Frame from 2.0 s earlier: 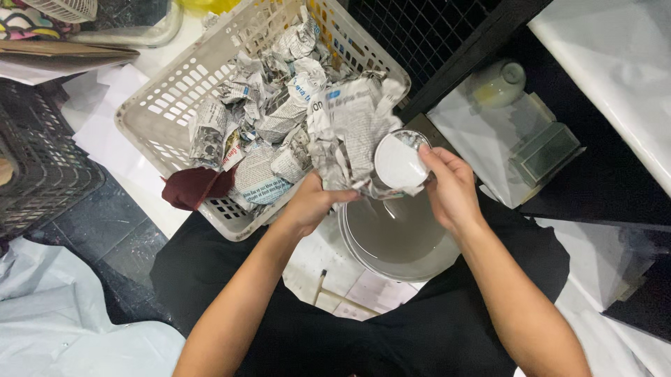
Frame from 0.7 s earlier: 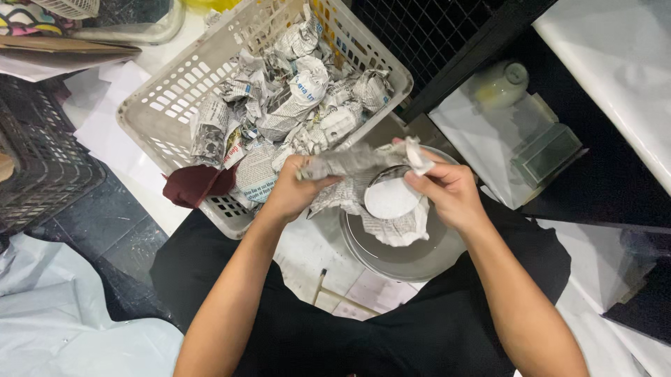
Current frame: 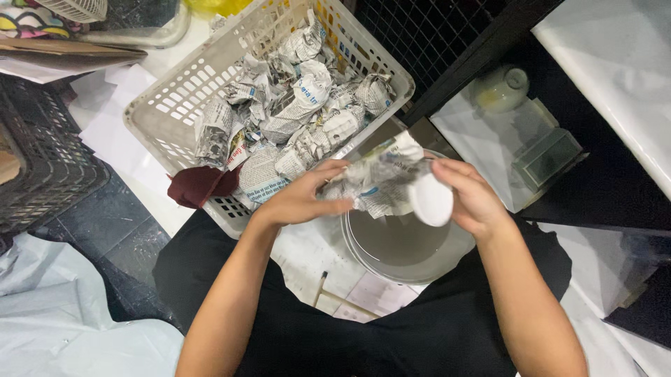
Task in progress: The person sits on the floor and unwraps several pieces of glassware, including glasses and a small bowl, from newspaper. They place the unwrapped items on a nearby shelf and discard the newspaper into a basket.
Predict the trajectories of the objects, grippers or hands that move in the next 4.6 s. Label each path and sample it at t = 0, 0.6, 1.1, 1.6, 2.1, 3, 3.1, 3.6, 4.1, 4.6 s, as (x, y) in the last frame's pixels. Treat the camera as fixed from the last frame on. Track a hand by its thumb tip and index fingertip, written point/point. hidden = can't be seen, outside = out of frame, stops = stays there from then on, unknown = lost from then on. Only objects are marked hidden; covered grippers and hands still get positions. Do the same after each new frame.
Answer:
small white dish with patterned edge: (430, 198) (411, 183) (422, 178) (429, 172) (425, 187) (398, 185) (400, 186) (402, 206) (418, 200) (396, 222)
crumpled newspaper sheet with color pictures: (375, 178) (370, 190) (375, 202) (371, 174) (368, 136) (355, 171) (361, 171) (361, 192) (367, 200) (366, 201)
left hand: (348, 199)/(357, 174) (347, 202)/(354, 182) (343, 209)/(370, 181) (354, 181)/(364, 178) (362, 197)/(360, 150) (360, 188)/(343, 183) (360, 184)/(348, 176) (344, 195)/(357, 185) (351, 195)/(366, 195) (357, 195)/(369, 202)
right hand: (439, 165)/(419, 160) (423, 159)/(411, 162) (431, 151)/(414, 155) (439, 145)/(423, 149) (431, 158)/(411, 147) (412, 162)/(402, 165) (413, 164)/(402, 169) (412, 181)/(397, 184) (415, 171)/(398, 177) (393, 199)/(382, 203)

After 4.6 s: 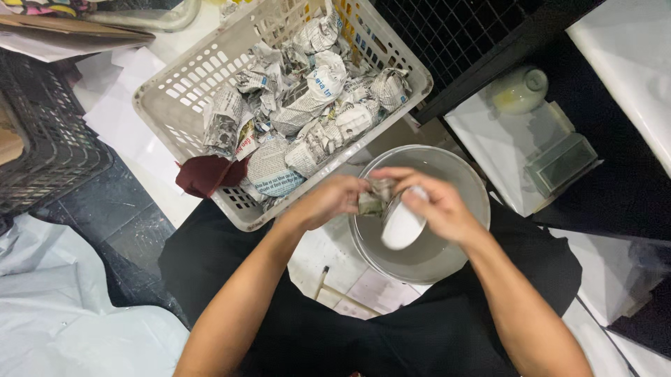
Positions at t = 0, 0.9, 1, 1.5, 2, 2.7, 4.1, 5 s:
small white dish with patterned edge: (404, 219) (400, 194) (397, 189) (424, 161) (551, 180) outside hidden hidden
crumpled newspaper sheet with color pictures: (373, 197) (257, 77) (265, 69) (283, 64) hidden hidden hidden hidden
crumpled newspaper sheet with blue lettering: (390, 88) (390, 88) (390, 88) (390, 88) (390, 88) (390, 88) (390, 88) (382, 75)
left hand: (364, 190)/(376, 197) (257, 85)/(254, 76) (261, 79)/(260, 64) (294, 89)/(296, 73) (556, 169)/(556, 181) outside (419, 132)/(430, 124) (385, 69)/(377, 70)
right hand: (401, 196)/(390, 199) (410, 171)/(399, 174) (412, 167)/(401, 169) (452, 153)/(445, 152) (614, 181)/(558, 169) (532, 189)/(515, 195) (488, 167)/(472, 164) (414, 182)/(407, 154)

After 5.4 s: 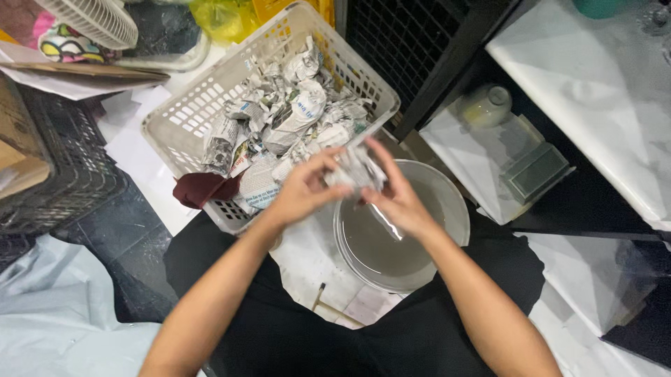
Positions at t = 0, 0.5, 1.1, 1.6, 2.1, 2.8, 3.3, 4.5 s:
crumpled newspaper sheet with blue lettering: (354, 171) (360, 185) (376, 194) (381, 206) (373, 224) (361, 201) stops
left hand: (345, 189)/(341, 165) (364, 195)/(363, 160) (369, 219)/(370, 176) (362, 229)/(382, 197) (357, 241)/(379, 210) (358, 227)/(373, 207) (361, 221)/(374, 199) (365, 224)/(376, 198)
right hand: (365, 190)/(370, 145) (371, 188)/(372, 177) (394, 171)/(390, 168) (390, 168)/(388, 168) (382, 203)/(382, 173) (374, 211)/(373, 193) (381, 194)/(380, 187) (378, 201)/(371, 202)

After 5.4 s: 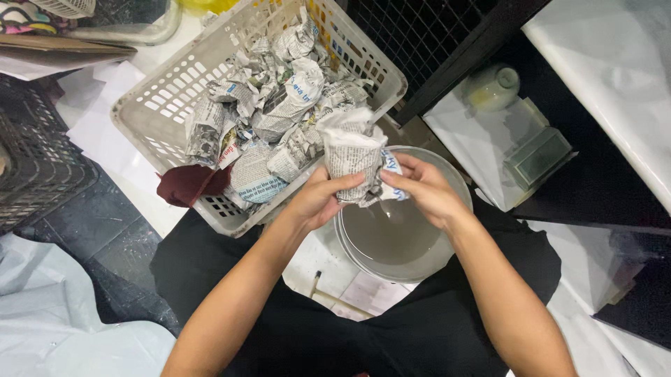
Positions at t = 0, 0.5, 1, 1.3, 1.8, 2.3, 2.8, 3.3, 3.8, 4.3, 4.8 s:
crumpled newspaper sheet with blue lettering: (356, 155) (365, 139) (359, 146) (362, 156) (374, 167) (363, 182) (360, 181) (355, 174) (356, 185) (354, 179) (356, 169)
small brown ceramic cup: hidden hidden (379, 168) (387, 166) (407, 143) (419, 183) (416, 196) (418, 186) (413, 187) (418, 204) (429, 195)
left hand: (358, 175)/(364, 154) (344, 155)/(359, 142) (345, 156)/(369, 154) (354, 173)/(368, 158) (363, 182)/(365, 149) (360, 185)/(362, 180) (351, 182)/(352, 165) (350, 190)/(357, 168) (353, 184)/(357, 170) (346, 177)/(350, 162) (336, 166)/(339, 148)
right hand: (385, 174)/(384, 157) (388, 167)/(404, 142) (365, 183)/(375, 154) (375, 179)/(383, 173) (407, 153)/(407, 153) (418, 158)/(414, 143) (401, 178)/(399, 181) (411, 161)/(406, 166) (401, 170)/(400, 159) (405, 180)/(399, 188) (420, 166)/(408, 177)

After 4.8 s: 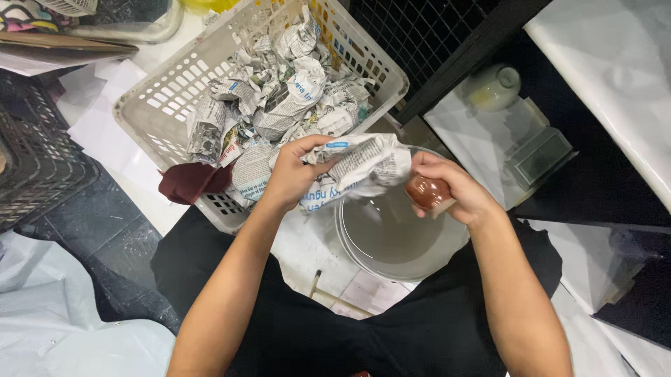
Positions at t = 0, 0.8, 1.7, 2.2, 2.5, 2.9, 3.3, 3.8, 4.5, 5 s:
crumpled newspaper sheet with blue lettering: (356, 168) (354, 171) (364, 195) (360, 168) (360, 174) (363, 158) (361, 185) (372, 165) (370, 168) (359, 179)
small brown ceramic cup: (430, 194) (438, 194) (423, 201) (423, 197) (414, 206) (413, 205) (414, 210) (413, 213) (405, 210) (404, 209)
left hand: (337, 164)/(339, 146) (327, 168)/(338, 157) (355, 211)/(368, 206) (356, 194)/(374, 163) (362, 200)/(374, 155) (360, 187)/(333, 118) (347, 179)/(359, 169) (340, 172)/(363, 157) (357, 169)/(344, 159) (359, 193)/(365, 170)
right hand: (420, 165)/(409, 175) (436, 170)/(410, 167) (416, 179)/(398, 174) (417, 169)/(396, 159) (403, 183)/(376, 179) (401, 184)/(376, 173) (403, 190)/(379, 174) (400, 199)/(375, 186) (392, 206)/(377, 186) (391, 207)/(373, 186)

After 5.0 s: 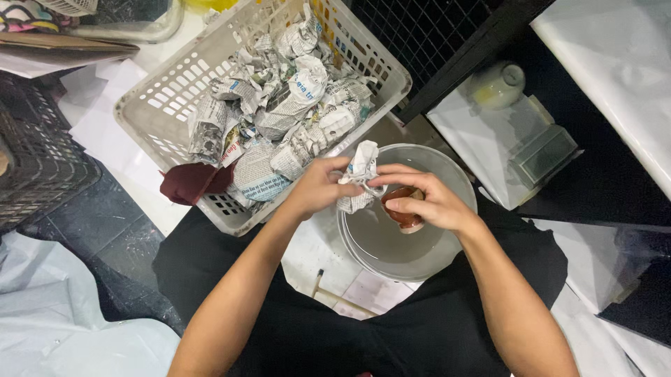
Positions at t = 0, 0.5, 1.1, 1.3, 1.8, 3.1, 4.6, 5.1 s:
crumpled newspaper sheet with blue lettering: (359, 178) (360, 177) (311, 140) (244, 99) (242, 96) hidden hidden hidden
small brown ceramic cup: (405, 208) (403, 212) (387, 195) (384, 199) (371, 187) outside (617, 18) (617, 18)
left hand: (359, 192)/(365, 169) (348, 180)/(358, 171) (312, 146)/(303, 129) (248, 113)/(239, 101) (251, 114)/(247, 108) (379, 194)/(394, 189) (310, 178)/(296, 140) (316, 175)/(304, 145)
right hand: (392, 206)/(373, 185) (392, 206)/(373, 197) (386, 183)/(368, 177) (379, 207)/(363, 178) (375, 216)/(376, 161) outside (333, 146)/(351, 97) (336, 107)/(346, 93)

